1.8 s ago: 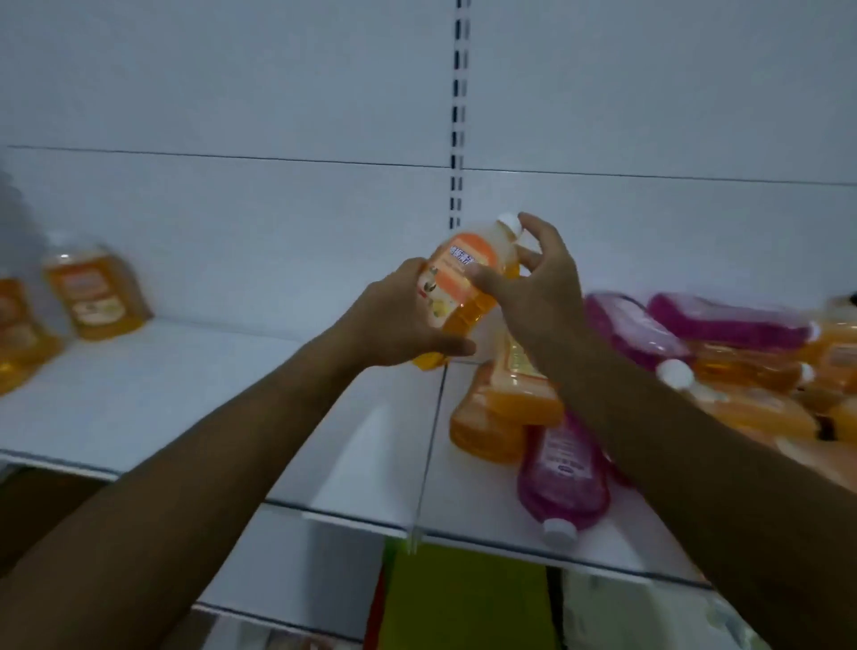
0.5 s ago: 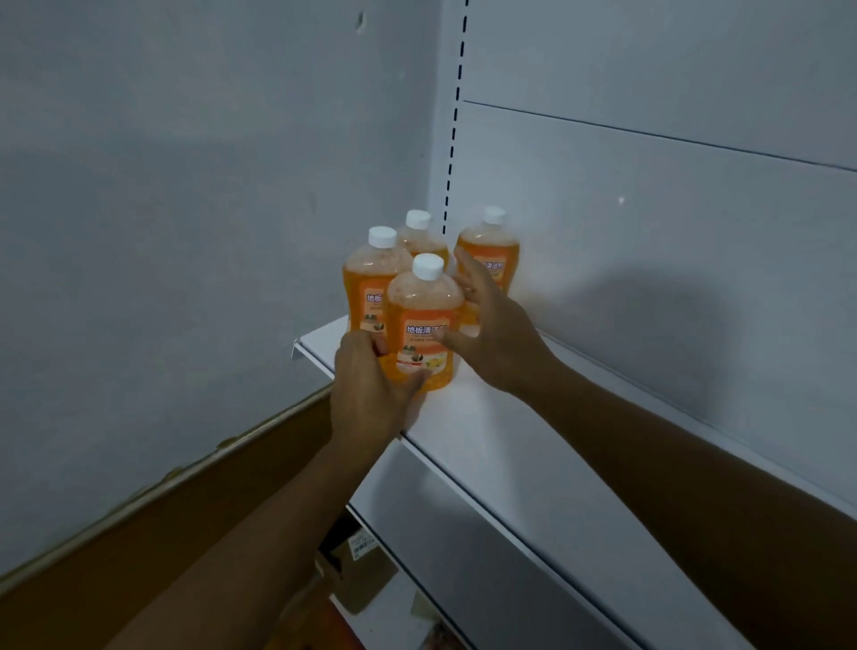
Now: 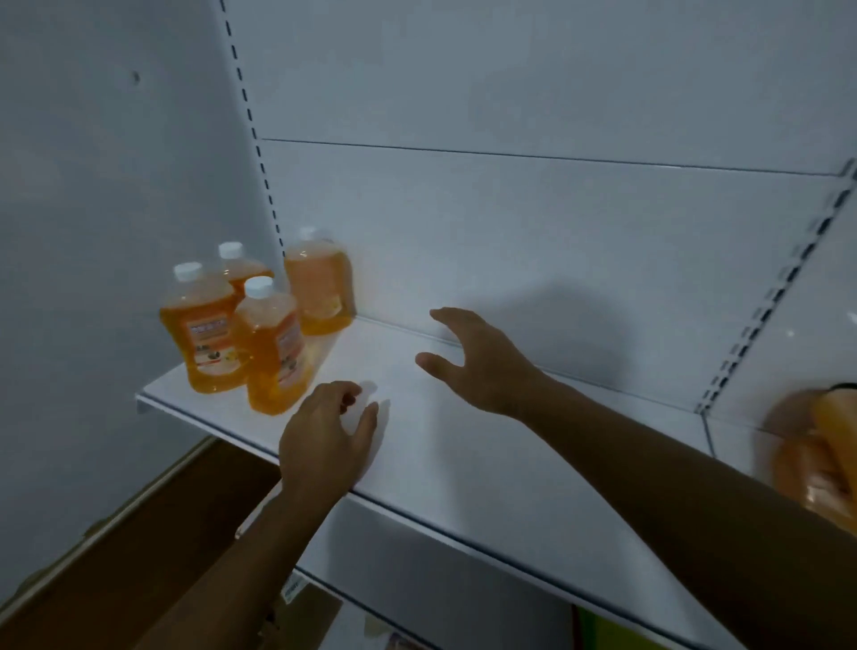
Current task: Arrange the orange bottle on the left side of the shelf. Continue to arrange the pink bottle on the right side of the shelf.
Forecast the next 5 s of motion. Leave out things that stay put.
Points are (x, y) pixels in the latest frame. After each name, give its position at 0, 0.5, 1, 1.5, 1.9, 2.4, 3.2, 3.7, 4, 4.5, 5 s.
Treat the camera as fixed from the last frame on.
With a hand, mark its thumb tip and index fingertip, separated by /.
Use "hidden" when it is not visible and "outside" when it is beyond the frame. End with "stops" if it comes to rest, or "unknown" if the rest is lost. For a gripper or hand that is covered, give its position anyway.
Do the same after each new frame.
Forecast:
orange bottle with white cap: outside outside outside outside outside (677, 390) (332, 341) (342, 314) (340, 319) (340, 319) hidden
left hand: (379, 403)/(359, 392) outside outside outside outside (679, 437)/(637, 383) (332, 375)/(316, 345) (340, 352)/(323, 329) (354, 377)/(338, 371) (755, 492)/(698, 421) outside
right hand: (419, 352)/(433, 306) outside outside outside outside (722, 382)/(760, 296) (326, 337)/(329, 273) (341, 313)/(343, 249) (388, 336)/(406, 279) (794, 412)/(803, 348) outside

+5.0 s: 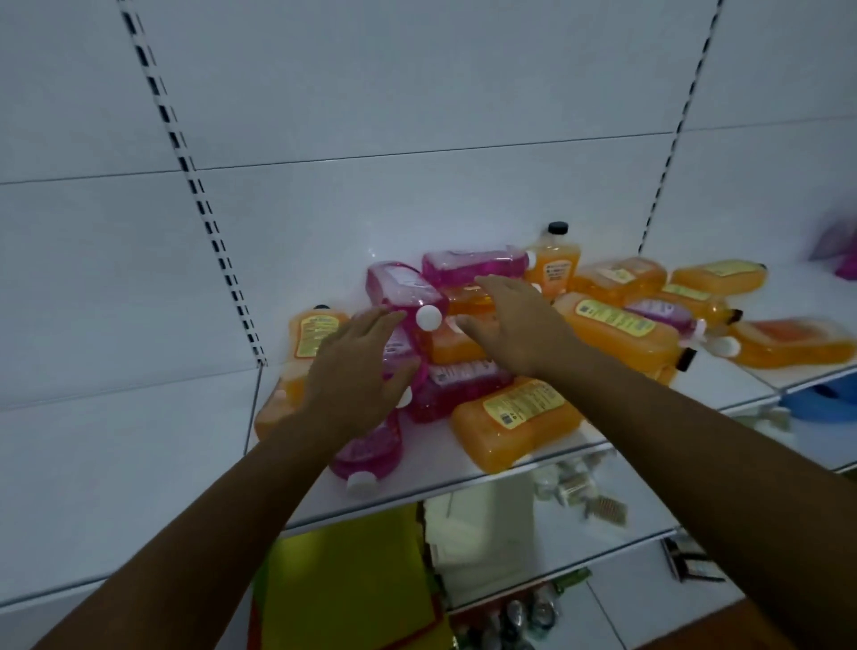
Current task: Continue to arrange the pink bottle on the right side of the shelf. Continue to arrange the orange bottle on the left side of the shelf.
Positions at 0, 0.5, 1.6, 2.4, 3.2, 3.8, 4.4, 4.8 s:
pink bottle with white cap: (406, 291) (402, 295) (758, 264) outside outside outside hidden hidden
orange bottle with white cap: (790, 342) (790, 342) (790, 342) (790, 342) (790, 342) (790, 342) (790, 342) outside
left hand: (418, 358)/(399, 313) (386, 313)/(387, 266) (756, 293)/(722, 237) outside outside (830, 269)/(804, 253) (722, 286)/(700, 278) (739, 325)/(714, 317)
right hand: (454, 314)/(475, 274) (428, 338)/(412, 272) (796, 231)/(812, 199) outside outside outside (762, 309)/(731, 289) (778, 370)/(720, 315)

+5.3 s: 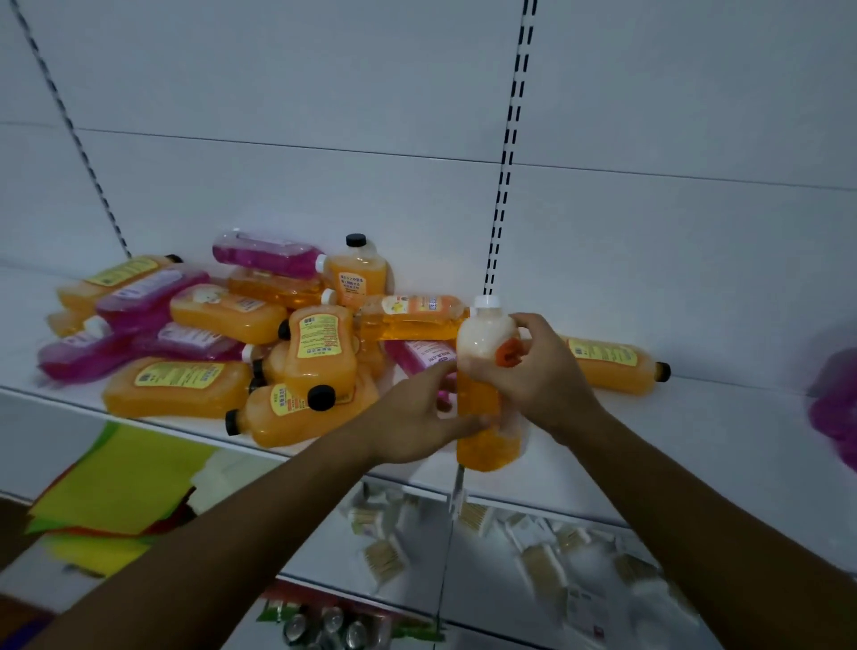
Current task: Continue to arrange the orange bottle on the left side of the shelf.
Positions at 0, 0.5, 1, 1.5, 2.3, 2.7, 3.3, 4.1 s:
orange bottle with white cap: (489, 389) (246, 370) outside outside outside outside outside outside
left hand: (495, 413)/(483, 361) (237, 393)/(233, 344) outside outside outside outside outside (265, 311)/(285, 268)
right hand: (458, 359)/(501, 310) (217, 329)/(241, 276) outside outside outside outside outside (282, 302)/(338, 288)

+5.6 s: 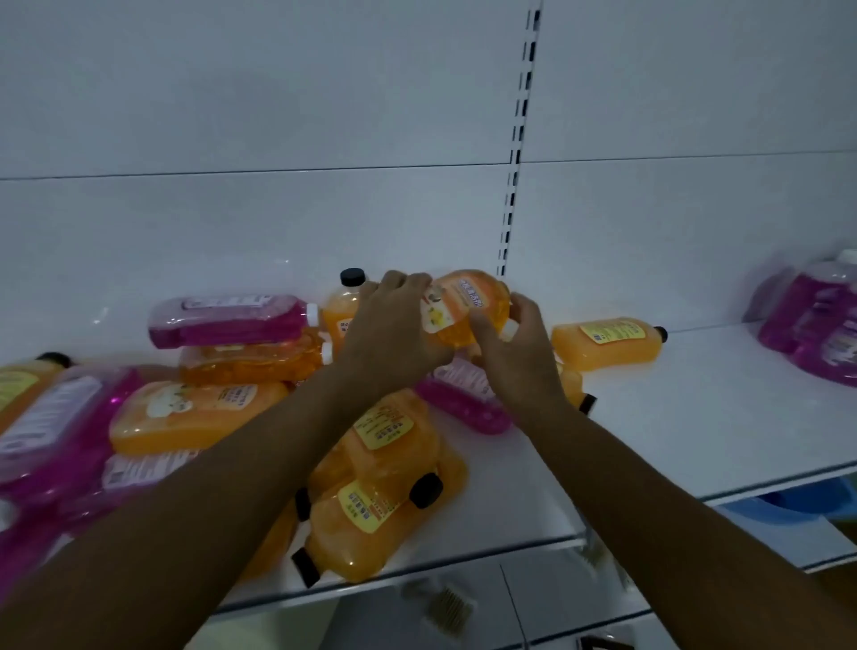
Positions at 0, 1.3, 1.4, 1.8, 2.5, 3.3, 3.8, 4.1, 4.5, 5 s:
orange bottle with white cap: (462, 308) outside outside outside outside stops
orange bottle with black cap: (391, 436) (391, 436) (391, 436) (391, 436) (391, 436) (391, 436) (391, 436) (391, 436) (404, 439) (280, 375)
left hand: (456, 344)/(429, 275) outside outside outside outside outside (294, 427)/(310, 366) (359, 453)/(399, 372) (376, 469)/(425, 386) (292, 440)/(305, 387)

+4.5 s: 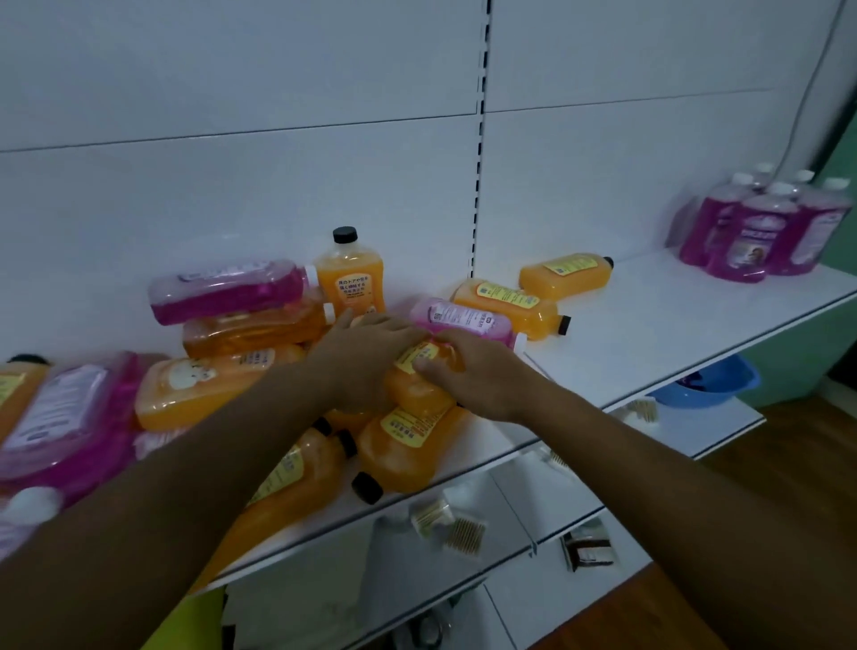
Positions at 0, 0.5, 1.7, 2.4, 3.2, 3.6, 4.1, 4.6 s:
orange bottle with black cap: (423, 373) (332, 310) outside outside outside stops
orange bottle with black cap: (16, 389) (16, 389) (16, 389) (16, 389) (16, 389) outside outside outside
left hand: (405, 401)/(435, 322) (356, 362)/(354, 318) outside outside outside outside outside outside
right hand: (414, 357)/(417, 333) (328, 304)/(329, 244) outside outside outside/(39, 328) outside/(8, 389) outside outside

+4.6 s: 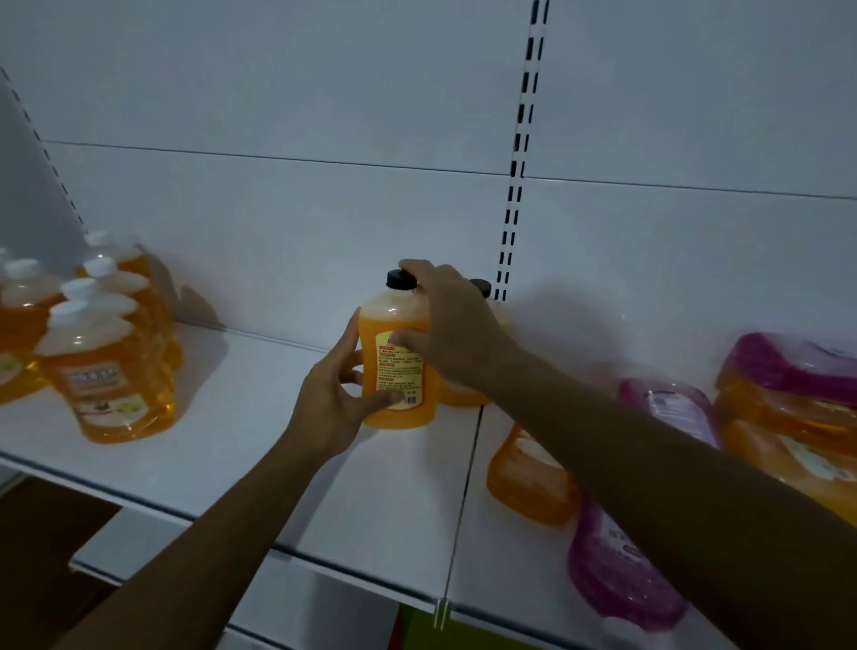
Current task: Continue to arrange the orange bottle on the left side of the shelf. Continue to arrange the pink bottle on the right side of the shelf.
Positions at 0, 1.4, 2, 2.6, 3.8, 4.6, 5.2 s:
orange bottle with black cap: (399, 354) (403, 330) stops
orange bottle with white cap: (536, 472) (536, 472) (539, 449) (348, 431) outside outside hidden
left hand: (403, 388)/(368, 314) (552, 444)/(507, 410) (540, 454)/(521, 451) (359, 470)/(321, 420) outside (39, 465)/(37, 459) (495, 530)/(472, 499)
right hand: (388, 334)/(400, 262) (536, 374)/(558, 366) (541, 384)/(554, 370) (331, 399)/(334, 318) outside outside (518, 487)/(527, 416)

